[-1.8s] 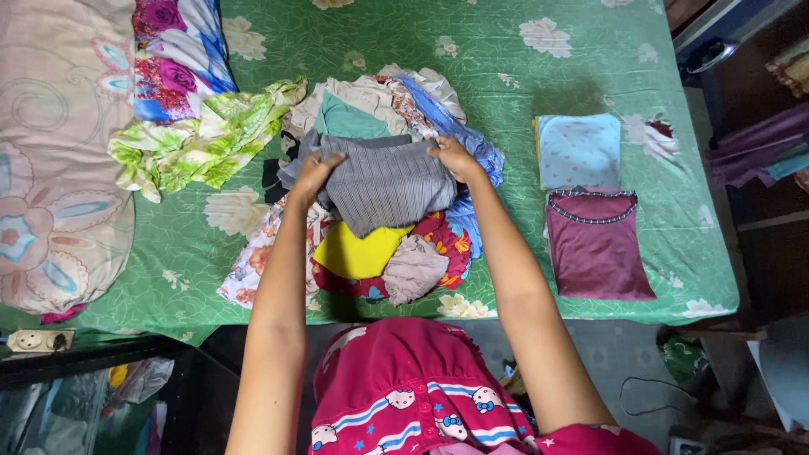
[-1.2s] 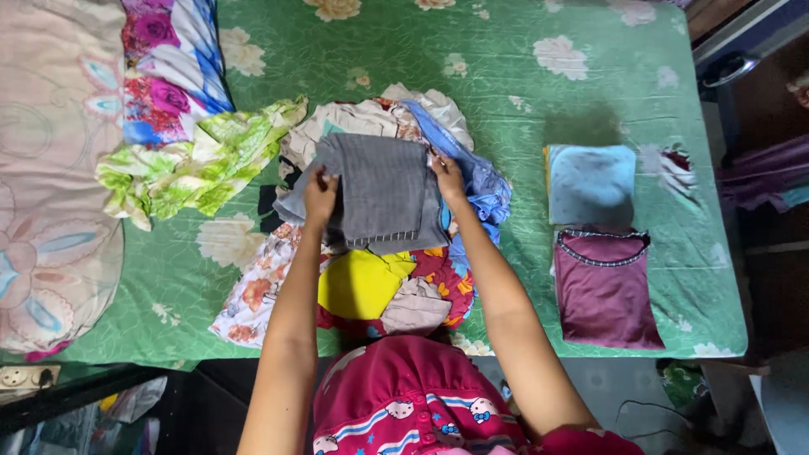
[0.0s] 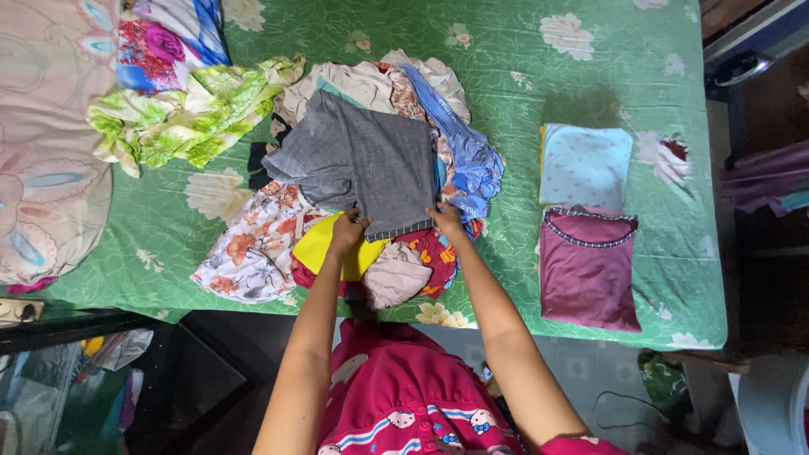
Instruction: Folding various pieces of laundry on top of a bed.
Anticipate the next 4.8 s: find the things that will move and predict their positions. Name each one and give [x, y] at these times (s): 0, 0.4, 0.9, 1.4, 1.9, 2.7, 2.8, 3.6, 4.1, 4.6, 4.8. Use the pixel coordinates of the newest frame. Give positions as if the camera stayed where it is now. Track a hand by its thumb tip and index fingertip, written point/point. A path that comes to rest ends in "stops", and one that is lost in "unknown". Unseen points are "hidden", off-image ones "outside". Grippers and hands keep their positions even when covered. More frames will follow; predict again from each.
grey garment with checkered trim: [367, 162] [361, 164] [360, 156] [354, 147] [351, 138] [374, 161] [374, 159] [365, 132] [360, 145] [374, 162] [375, 162]
left hand: [371, 219]/[357, 208] [370, 219]/[345, 204] [362, 201]/[368, 200] [360, 193]/[371, 194] [339, 175]/[320, 166] [358, 230]/[352, 222] [355, 230]/[339, 199] [347, 157]/[361, 142] [357, 172]/[359, 138] [356, 156]/[364, 139] [359, 159]/[363, 139]
right hand: [427, 208]/[433, 205] [420, 208]/[425, 212] [420, 193]/[413, 195] [409, 176]/[401, 175] [409, 166]/[405, 166] [415, 220]/[414, 219] [415, 219]/[422, 213] [431, 163]/[426, 144] [424, 157]/[426, 145] [415, 168]/[414, 156] [410, 175]/[409, 162]

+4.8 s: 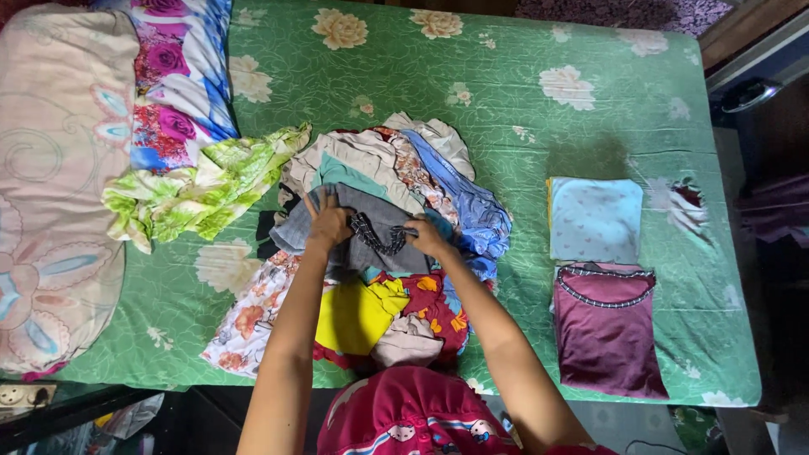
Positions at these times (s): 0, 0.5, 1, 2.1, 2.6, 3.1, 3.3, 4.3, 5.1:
grey garment with checkered trim: [369, 230] [373, 231] [381, 160] [380, 190] [373, 189] [369, 184] [370, 186] [371, 203] [368, 220]
left hand: [350, 233]/[355, 212] [351, 229]/[359, 201] [359, 155]/[355, 124] [340, 183]/[342, 161] [314, 217]/[317, 198] [298, 248]/[310, 224] [299, 238]/[304, 228] [336, 219]/[310, 194] [345, 245]/[334, 238]
right hand: [406, 238]/[405, 224] [407, 228]/[408, 216] [430, 141]/[432, 130] [410, 201]/[411, 190] [379, 239]/[382, 228] [368, 252]/[379, 232] [382, 239]/[400, 228] [377, 227]/[394, 241] [387, 238]/[391, 238]

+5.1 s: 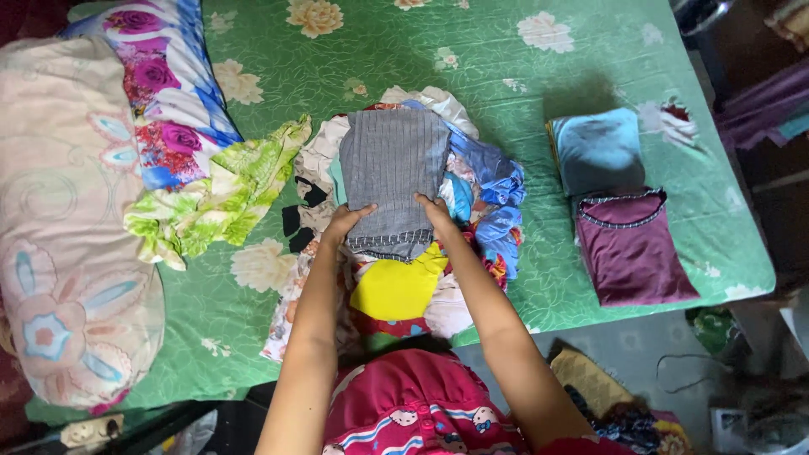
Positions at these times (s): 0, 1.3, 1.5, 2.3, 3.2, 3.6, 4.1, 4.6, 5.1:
grey garment with checkered trim: [392, 179] [425, 156] [425, 112] [415, 145] [411, 162] [414, 161] [413, 160] [415, 168] [411, 173]
left hand: [376, 206]/[360, 205] [400, 158]/[398, 154] [400, 112]/[384, 94] [399, 175]/[393, 164] [392, 213]/[385, 209] [396, 225]/[378, 209] [403, 221]/[387, 231] [405, 235]/[389, 229] [401, 221]/[389, 237]
right hand: [415, 193]/[416, 195] [460, 144]/[458, 122] [459, 106]/[468, 72] [452, 162]/[449, 139] [449, 191]/[451, 188] [451, 210]/[468, 205] [451, 210]/[461, 206] [452, 211]/[461, 208] [452, 211]/[447, 212]

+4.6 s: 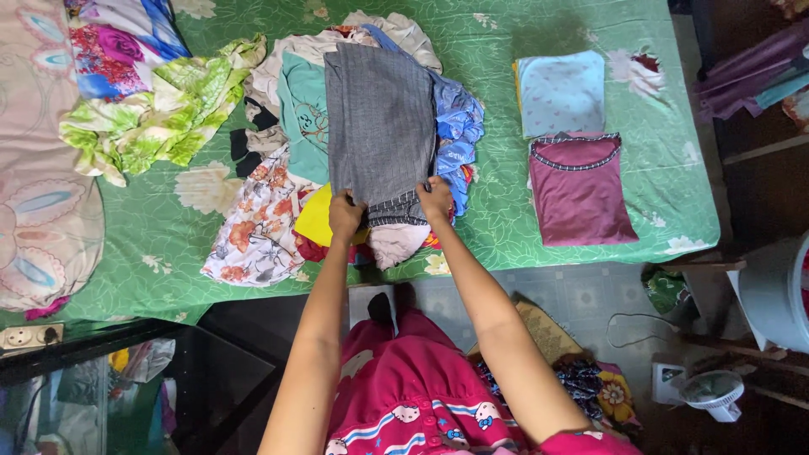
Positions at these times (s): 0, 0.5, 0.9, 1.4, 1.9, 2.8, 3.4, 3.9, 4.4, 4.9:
left hand: [365, 202]/[351, 195] [364, 188]/[352, 205] [358, 194]/[360, 197] [355, 218]/[341, 209] [355, 211]/[331, 209] [346, 202]/[346, 189] [338, 135]/[343, 146] [347, 94]/[326, 88] [338, 93]/[326, 91] [338, 98]/[318, 98]
right hand: [418, 182]/[429, 180] [417, 181]/[412, 182] [414, 180]/[411, 182] [421, 202]/[424, 199] [423, 198]/[425, 204] [420, 189]/[433, 163] [424, 142]/[415, 147] [428, 123]/[420, 129] [423, 104]/[423, 93] [411, 128]/[424, 130]

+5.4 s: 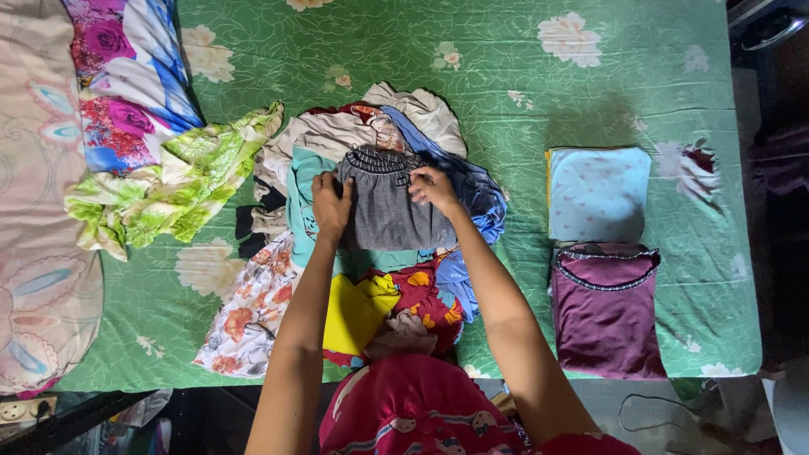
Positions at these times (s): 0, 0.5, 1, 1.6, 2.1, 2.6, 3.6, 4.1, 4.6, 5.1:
grey garment with checkered trim: [394, 200] [399, 193] [402, 183] [400, 185] [402, 198] [411, 212] [411, 213] [403, 201] [410, 205] [411, 208]
left hand: [349, 180]/[335, 176] [365, 188]/[334, 186] [344, 207]/[325, 211] [308, 216]/[306, 221] [324, 219]/[315, 223] [368, 200]/[341, 177] [351, 185]/[343, 189] [371, 246]/[362, 224] [358, 300]/[356, 278] [383, 303]/[376, 272]
right hand: [412, 175]/[410, 175] [443, 182]/[445, 189] [440, 196]/[464, 201] [486, 206]/[483, 201] [478, 202]/[477, 213] [460, 200]/[462, 203] [473, 182]/[468, 178] [456, 213]/[463, 192] [460, 287]/[466, 269] [446, 279]/[456, 264]

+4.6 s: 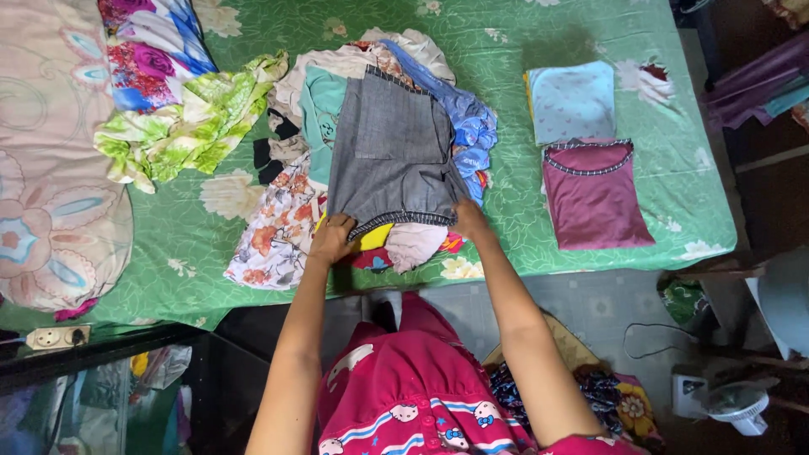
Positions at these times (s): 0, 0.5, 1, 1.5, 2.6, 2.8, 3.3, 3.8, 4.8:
grey garment with checkered trim: [397, 152] [397, 151] [404, 155] [402, 146] [407, 114] [412, 86] [406, 91] [391, 143] [392, 160]
left hand: [355, 242]/[352, 222] [379, 243]/[370, 213] [364, 218]/[357, 216] [370, 197]/[367, 209] [370, 116]/[371, 110] [359, 94]/[360, 66] [338, 70]/[333, 45] [370, 167]/[362, 166] [361, 189]/[356, 191]
right hand: [449, 230]/[453, 212] [435, 217]/[443, 205] [414, 228]/[410, 201] [427, 183]/[415, 173] [450, 118]/[448, 98] [461, 98]/[465, 65] [465, 52]/[478, 39] [434, 162]/[436, 160] [428, 213]/[427, 209]

